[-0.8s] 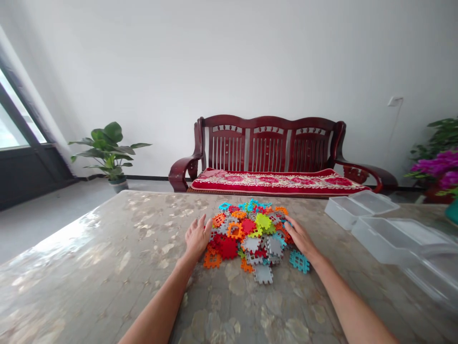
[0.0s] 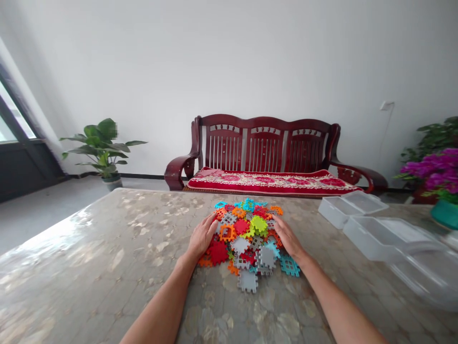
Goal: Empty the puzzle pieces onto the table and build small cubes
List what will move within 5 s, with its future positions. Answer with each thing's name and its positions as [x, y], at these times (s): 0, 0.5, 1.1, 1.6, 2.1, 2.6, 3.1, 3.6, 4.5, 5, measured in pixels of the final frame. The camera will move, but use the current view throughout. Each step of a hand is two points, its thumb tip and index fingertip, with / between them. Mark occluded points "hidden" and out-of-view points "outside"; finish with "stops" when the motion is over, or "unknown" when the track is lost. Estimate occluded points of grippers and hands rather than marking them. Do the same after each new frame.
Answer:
blue puzzle piece with round hole: hidden hidden [248, 204] [248, 205] [242, 209] [233, 234] stops
left hand: [215, 222]/[216, 214] [214, 220]/[217, 217] [210, 214]/[215, 219] [210, 216]/[214, 219] [209, 216]/[214, 218] [210, 216]/[214, 219] [208, 215]/[214, 217] [213, 216]/[218, 214] stops
right hand: [275, 224]/[271, 217] [273, 225]/[268, 219] [266, 210]/[263, 200] [250, 207]/[245, 203] [251, 212]/[243, 203] [259, 234]/[249, 222] [258, 204]/[254, 198] [264, 204]/[264, 207] [285, 216]/[278, 216] [289, 216]/[280, 217]

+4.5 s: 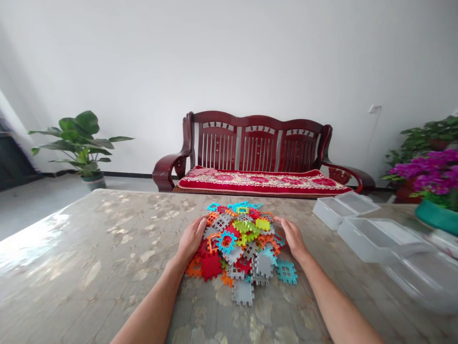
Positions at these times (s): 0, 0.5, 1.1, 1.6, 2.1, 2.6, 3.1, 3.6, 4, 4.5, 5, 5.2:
solid lime green puzzle piece: [263, 224] [263, 224] [263, 224] [263, 224] [257, 223] [274, 217] [290, 225] [292, 224] [290, 223] [294, 224] [288, 222] [288, 223]
right hand: [283, 220]/[274, 220] [287, 219]/[277, 220] [277, 222]/[272, 219] [268, 234]/[265, 223] [263, 234]/[257, 222] [281, 214]/[277, 214] [293, 224]/[294, 218] [290, 227]/[289, 221] [284, 220]/[280, 214] [266, 226]/[260, 221] [287, 224]/[287, 218] [289, 226]/[287, 223]

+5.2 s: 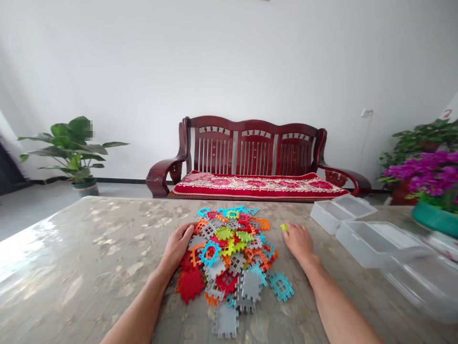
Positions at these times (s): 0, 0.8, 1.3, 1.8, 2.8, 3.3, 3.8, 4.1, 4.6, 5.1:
solid lime green puzzle piece: [285, 227] [271, 235] [265, 235] stops
solid green puzzle piece: [245, 236] [245, 236] [245, 236] [245, 236] [256, 224] [282, 230] stops
right hand: [286, 231]/[284, 227] [275, 232]/[273, 227] [271, 234]/[266, 231] [269, 233]/[265, 230] [261, 225]/[257, 222] [287, 228]/[287, 223] [286, 232]/[278, 224] [276, 229]/[269, 222] [269, 233]/[259, 229] [230, 236]/[225, 229]

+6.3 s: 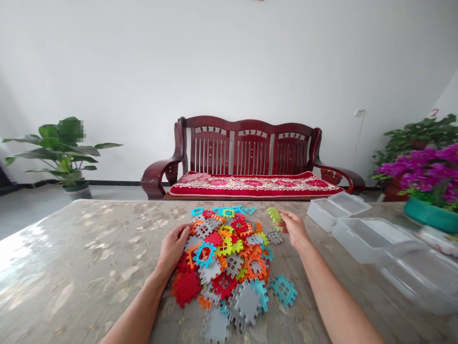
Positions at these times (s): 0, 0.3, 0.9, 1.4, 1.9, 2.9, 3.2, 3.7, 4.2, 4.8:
solid green puzzle piece: [274, 215] [281, 223] [281, 222] [281, 225] [277, 225] stops
lime green open-frame puzzle piece: [228, 212] [228, 212] [228, 212] [228, 212] [228, 212] [228, 212] [228, 212] [228, 212] [226, 213] [237, 209]
right hand: [280, 215]/[278, 213] [291, 221]/[286, 219] [279, 223]/[286, 215] [282, 229]/[275, 221] [278, 239]/[270, 232] [276, 236]/[269, 234] [277, 221]/[274, 218] [242, 216]/[238, 216] [231, 217]/[229, 218] [246, 212]/[243, 214]

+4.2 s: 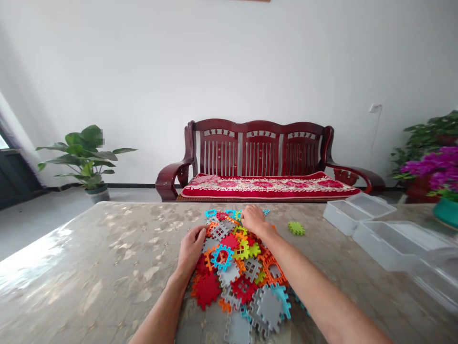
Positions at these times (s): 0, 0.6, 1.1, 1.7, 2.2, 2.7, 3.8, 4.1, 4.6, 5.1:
lime green open-frame puzzle piece: [240, 215] [251, 210] [296, 222] [297, 225] stops
solid lime green puzzle piece: hidden hidden [254, 249] [254, 249] [254, 249] [254, 249] [254, 250] [255, 246] [281, 218] [298, 223]
right hand: [245, 219]/[243, 220] [260, 214]/[257, 215] [305, 226]/[300, 227] [296, 229]/[301, 219] [294, 230]/[300, 221] [294, 228]/[301, 227] [255, 262]/[249, 236] [260, 256]/[250, 228] [284, 227]/[280, 208] [301, 227]/[301, 213]

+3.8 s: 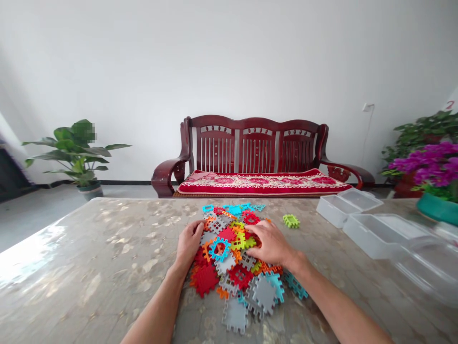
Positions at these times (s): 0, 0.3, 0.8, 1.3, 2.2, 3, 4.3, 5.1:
solid lime green puzzle piece: [250, 243] [251, 239] [275, 212] [291, 217] stops
right hand: [250, 253]/[245, 229] [255, 248]/[246, 222] [279, 221]/[275, 203] [294, 221]/[294, 207] [288, 224]/[288, 210] [289, 220]/[290, 208] [239, 227]/[236, 226] [239, 231]/[235, 233]

